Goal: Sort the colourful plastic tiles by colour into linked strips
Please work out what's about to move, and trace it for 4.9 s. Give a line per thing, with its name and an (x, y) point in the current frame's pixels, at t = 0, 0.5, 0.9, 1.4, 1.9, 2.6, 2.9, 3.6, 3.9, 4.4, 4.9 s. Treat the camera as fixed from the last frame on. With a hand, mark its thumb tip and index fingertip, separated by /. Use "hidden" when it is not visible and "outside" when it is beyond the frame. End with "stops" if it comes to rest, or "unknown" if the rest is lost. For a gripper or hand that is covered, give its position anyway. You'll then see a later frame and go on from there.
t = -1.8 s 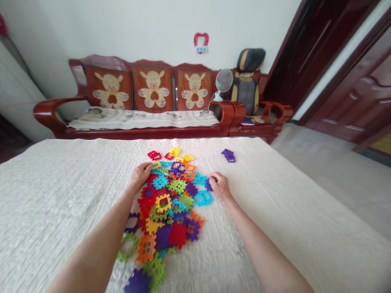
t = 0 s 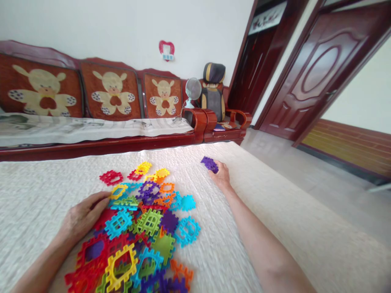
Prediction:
purple tile with rounded hole: (148, 192) (148, 192) (147, 190) (148, 186) (170, 167) (180, 175) (181, 175) (214, 167) (213, 168) (214, 171) (214, 171)
right hand: (210, 170)/(213, 162) (202, 171)/(202, 162) (152, 190)/(151, 182) (145, 193)/(143, 179) (174, 171)/(171, 169) (182, 180)/(175, 172) (185, 181)/(176, 169) (211, 168)/(216, 161) (210, 171)/(215, 164) (169, 187)/(163, 183) (152, 208)/(137, 199)

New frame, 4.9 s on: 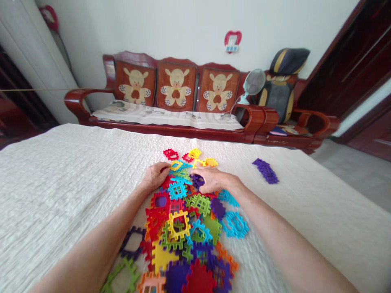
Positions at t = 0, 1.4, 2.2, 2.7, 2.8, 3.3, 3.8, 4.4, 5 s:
purple frame tile: (197, 179) (234, 170) (249, 187) (255, 194) (255, 192) (264, 193) (281, 186) (278, 182) (278, 182)
left hand: (168, 169)/(172, 167) (170, 169)/(173, 168) (169, 174)/(171, 173) (168, 176)/(170, 174) (168, 176)/(170, 173) (167, 176)/(168, 173) (165, 175)/(167, 173) (169, 175)/(171, 175) (155, 187)/(159, 182)
right hand: (201, 190)/(190, 178) (229, 175)/(232, 166) (250, 197)/(249, 179) (257, 203)/(252, 185) (258, 200)/(252, 187) (261, 191)/(267, 180) (275, 190)/(279, 179) (270, 185)/(275, 175) (246, 214)/(242, 197)

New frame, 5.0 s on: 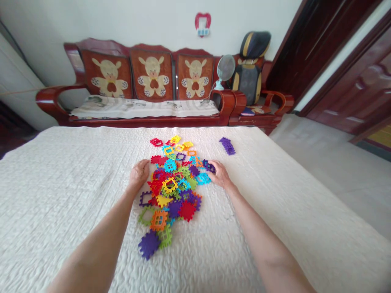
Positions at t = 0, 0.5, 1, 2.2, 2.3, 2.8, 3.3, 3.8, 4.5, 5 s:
purple window tile: (211, 168) (210, 168) (213, 163) (210, 166) (210, 166) (211, 166) (211, 166) (213, 165) (231, 157) (232, 154)
right hand: (209, 173)/(207, 163) (208, 172)/(207, 163) (215, 165)/(213, 160) (212, 171)/(207, 164) (211, 172)/(208, 163) (211, 171)/(208, 162) (211, 172)/(209, 161) (213, 170)/(213, 159) (231, 160)/(233, 151) (229, 156)/(238, 150)

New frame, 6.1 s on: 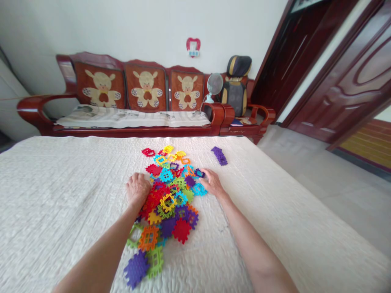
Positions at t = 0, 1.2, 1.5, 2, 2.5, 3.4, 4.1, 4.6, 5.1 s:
dark purple tile with rounded hole: (199, 173) (209, 172) (209, 172) (225, 162) stops
purple tile with square hole: (174, 166) (174, 166) (174, 166) (174, 166) (174, 166) hidden (204, 175) stops
right hand: (201, 179)/(199, 171) (205, 174)/(213, 165) (207, 174)/(213, 166) (222, 164)/(228, 159) (219, 164)/(220, 159) (177, 161)/(177, 163) (209, 176)/(207, 173) (205, 182)/(206, 175) (208, 181)/(208, 172)

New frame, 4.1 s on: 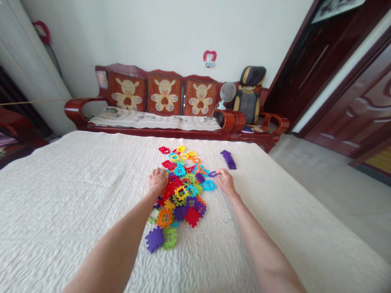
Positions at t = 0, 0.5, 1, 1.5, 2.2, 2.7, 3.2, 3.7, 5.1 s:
purple tile with square hole: (213, 173) (214, 177) (215, 175) (234, 167) (233, 167) (231, 165) (231, 165) (231, 165) hidden
solid purple tile: (200, 177) (200, 177) (200, 177) (200, 177) (200, 177) (201, 178) (204, 172) (214, 170) (232, 166)
right hand: (218, 175)/(216, 173) (213, 180)/(215, 175) (216, 180)/(217, 172) (233, 170)/(236, 165) (230, 168)/(237, 165) (199, 180)/(199, 173) (207, 174)/(203, 170) (216, 170)/(214, 168) (229, 169)/(237, 164)

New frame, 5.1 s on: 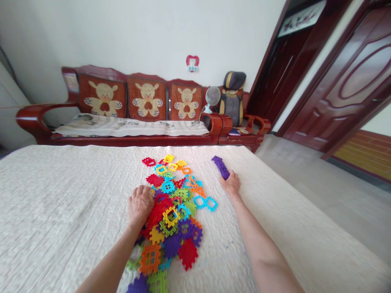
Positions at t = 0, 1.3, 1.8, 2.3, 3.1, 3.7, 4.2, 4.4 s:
dark purple square frame tile: hidden hidden hidden hidden (127, 233) (130, 231) (127, 229) (129, 217)
left hand: (149, 193)/(151, 189) (149, 194)/(151, 189) (149, 193)/(151, 189) (149, 194)/(151, 189) (131, 193)/(137, 191) (120, 212)/(127, 205) stops
right hand: (222, 177)/(230, 171) (220, 169)/(227, 165) (223, 175)/(230, 168) (223, 173)/(230, 165) (195, 193)/(191, 187) (135, 236)/(123, 232) (127, 240)/(123, 238) (128, 230)/(125, 228)

